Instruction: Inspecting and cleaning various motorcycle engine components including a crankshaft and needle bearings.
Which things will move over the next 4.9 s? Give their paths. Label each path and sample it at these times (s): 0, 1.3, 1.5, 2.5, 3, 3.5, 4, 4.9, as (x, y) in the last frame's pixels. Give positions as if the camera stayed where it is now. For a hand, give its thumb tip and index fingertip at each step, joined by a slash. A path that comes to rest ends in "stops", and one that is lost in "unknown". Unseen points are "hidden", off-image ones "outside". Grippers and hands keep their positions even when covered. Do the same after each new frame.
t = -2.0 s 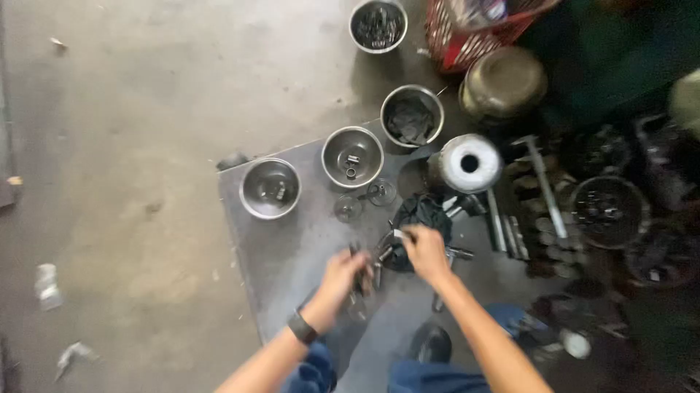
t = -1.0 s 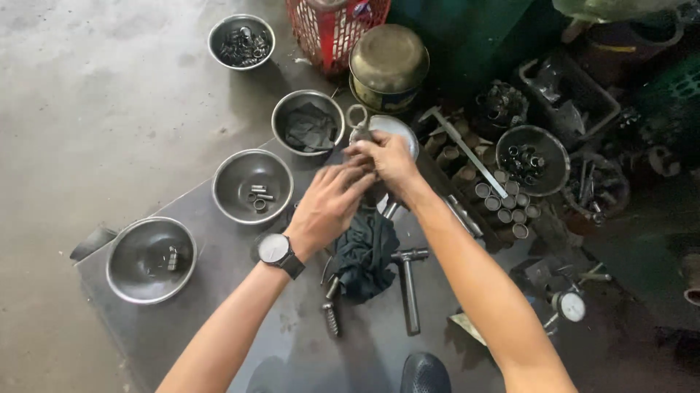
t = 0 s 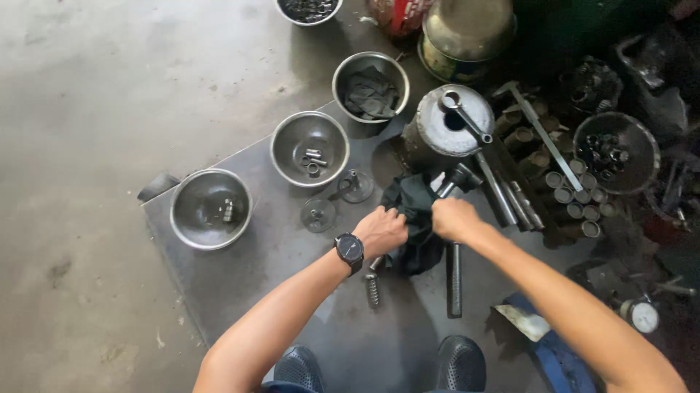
dark green cleaning rag: (416, 224) (392, 203) (391, 220) (396, 240) (392, 240) (397, 238) (401, 251) (401, 251)
steel crank pin: (314, 153) (316, 152) (325, 158) (386, 194) (380, 194) (381, 195) (360, 171) (512, 225)
left hand: (396, 235)/(391, 234) (321, 150)/(304, 146) (323, 153)/(310, 144) (368, 188)/(372, 212) (380, 209)/(373, 191) (380, 212)/(377, 188) (369, 185)/(368, 171) (521, 242)/(525, 222)
right hand: (442, 221)/(444, 219) (439, 199)/(422, 197) (422, 218)/(413, 217) (403, 205)/(390, 188) (395, 196)/(384, 191) (400, 201)/(389, 195) (433, 199)/(431, 170) outside

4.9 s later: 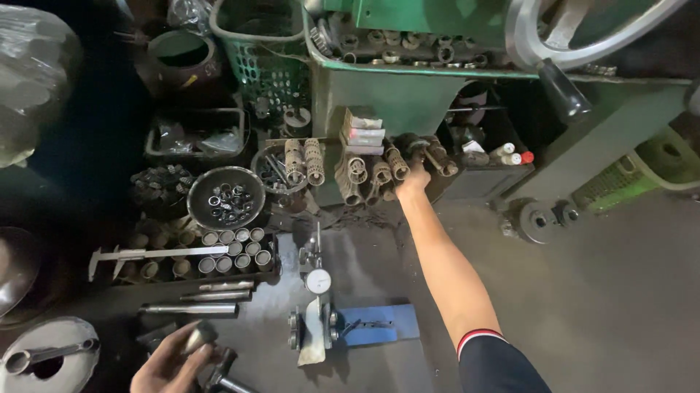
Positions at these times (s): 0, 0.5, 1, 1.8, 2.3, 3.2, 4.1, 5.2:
steel crank pin: (198, 337) outside outside outside outside outside outside outside
micrometer: (424, 153) (388, 242) outside outside outside outside outside outside
left hand: (205, 350)/(198, 328) outside outside outside outside outside outside outside
right hand: (417, 149)/(412, 150) (369, 251)/(373, 236) outside outside outside outside outside outside

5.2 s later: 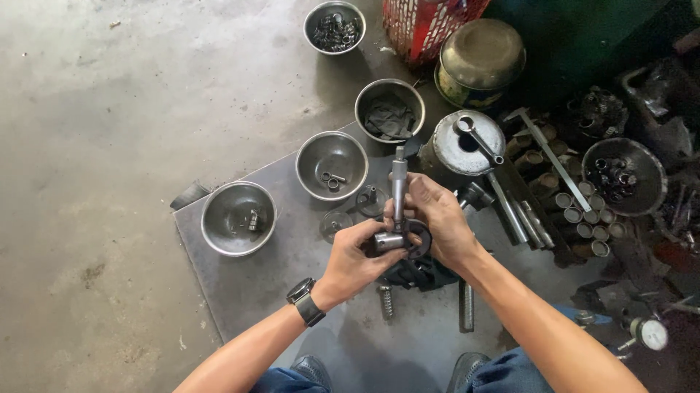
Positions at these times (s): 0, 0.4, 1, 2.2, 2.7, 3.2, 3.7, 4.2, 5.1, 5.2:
dark green cleaning rag: (421, 273) (421, 273) (421, 273) (421, 273) (421, 273) (421, 273) (421, 273) (443, 249) (417, 271) (422, 265)
steel crank pin: (389, 240) (336, 164) (334, 158) hidden hidden hidden (335, 176) stops
micrometer: (400, 207) (417, 180) (444, 191) outside outside outside hidden hidden hidden hidden
left hand: (404, 253)/(395, 231) (343, 173)/(340, 159) (338, 174)/(339, 174) outside outside (507, 257)/(509, 244) (388, 246)/(388, 236) (399, 290)/(397, 267) (411, 259)/(427, 255) (415, 259)/(429, 258)
right hand: (420, 180)/(392, 180) (425, 167)/(404, 167) (447, 185)/(435, 183) outside outside outside (478, 279)/(485, 275) (508, 236)/(500, 238) (451, 304)/(450, 274) (438, 303)/(449, 272)

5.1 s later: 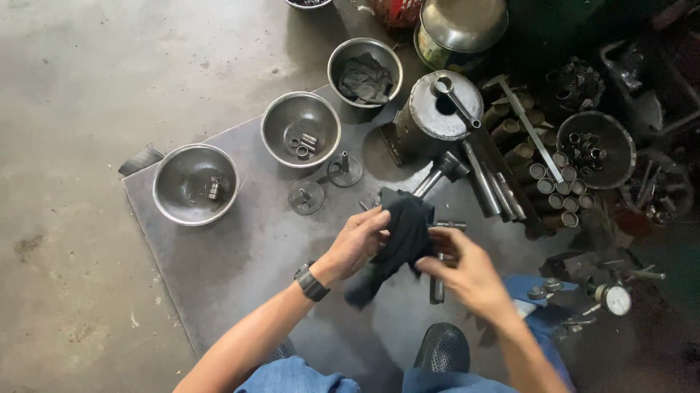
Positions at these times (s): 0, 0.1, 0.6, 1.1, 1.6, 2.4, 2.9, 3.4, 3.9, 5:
dark green cleaning rag: (394, 242) (399, 236) (426, 244) (405, 259) (356, 269) (352, 254) (364, 253) (352, 263) (344, 265) (361, 256)
needle bearing: (294, 143) (294, 143) (294, 143) (294, 143) (294, 143) (294, 143) (294, 143) (280, 131) (281, 137) (352, 206)
small metal bearing ring: (302, 152) (302, 152) (302, 152) (302, 152) (299, 143) (664, 99) hidden hidden hidden hidden
left hand: (385, 214)/(401, 211) (389, 215)/(404, 215) (348, 204)/(364, 216) (379, 212)/(387, 224) (319, 235)/(338, 237) (309, 226)/(326, 224) (305, 234)/(321, 233) (312, 233)/(322, 237) (303, 237)/(314, 237) (319, 217)/(340, 213)
right hand: (425, 258)/(425, 230) (412, 260)/(423, 231) (483, 228)/(478, 214) (369, 158)/(365, 137) (306, 152)/(308, 150) (646, 103)/(673, 95) (329, 136)/(324, 125) (289, 148)/(287, 143) (289, 151)/(286, 149) (351, 209)/(356, 201)

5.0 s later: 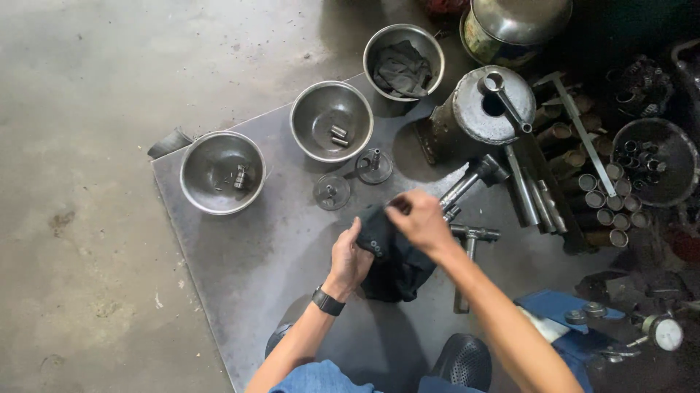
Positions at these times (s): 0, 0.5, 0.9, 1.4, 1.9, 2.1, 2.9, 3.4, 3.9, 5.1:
dark green cleaning rag: (392, 257) (388, 258) (389, 259) (390, 258) (388, 250) (377, 252) (381, 253) (380, 261) (346, 231) (368, 254)
crankshaft half with round web: (331, 192) (331, 192) (331, 192) (331, 192) (331, 192) (331, 192) (366, 191) (366, 210) (327, 165) (364, 214)
needle bearing: (392, 207) (371, 217) (386, 214) (388, 219) (361, 154) (337, 139) (325, 124) stops
left hand: (356, 216)/(378, 214) (344, 215)/(369, 208) (346, 216)/(373, 209) (372, 230)/(383, 224) (347, 226)/(362, 224) (334, 233)/(348, 231) (339, 248)/(345, 231) (354, 214)/(365, 213) (350, 220)/(336, 175) (346, 230)/(347, 219)
right hand: (389, 211)/(395, 202) (379, 228)/(378, 197) (388, 224)/(384, 200) (388, 223)/(393, 219) (361, 163)/(364, 152) (338, 157)/(346, 146) (365, 190)/(371, 181) (368, 229)/(370, 211) (424, 214)/(420, 204) (386, 232)/(396, 200)

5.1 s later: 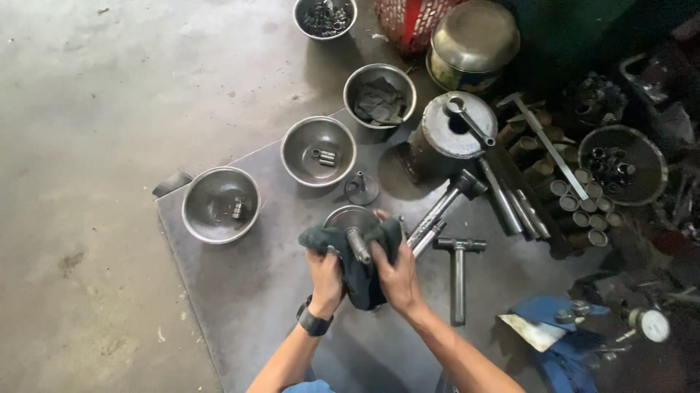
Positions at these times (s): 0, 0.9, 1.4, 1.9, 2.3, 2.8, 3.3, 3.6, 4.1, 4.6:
dark green cleaning rag: (357, 266) (351, 273) (351, 269) (351, 270) (350, 269) (348, 272) (349, 273) (327, 273) (356, 258) (372, 251)
crankshaft half with round web: (353, 231) (360, 242) (366, 263) (373, 269) (368, 265) (371, 272) (360, 260) (325, 239) (293, 234) (286, 245)
left hand: (337, 247)/(337, 236) (324, 260)/(335, 247) (348, 268)/(349, 250) (349, 269)/(352, 249) (349, 270)/(355, 259) (356, 278)/(358, 257) (351, 275)/(348, 256) (308, 254)/(310, 248) (271, 250)/(282, 232) (285, 260)/(288, 238)
right hand: (370, 241)/(377, 213) (390, 225)/(383, 236) (360, 229)/(357, 198) (359, 237)/(357, 233) (351, 232)/(345, 206) (351, 240)/(342, 240) (346, 226)/(344, 213) (353, 260)/(346, 242) (474, 228)/(469, 238) (493, 243)/(491, 236)

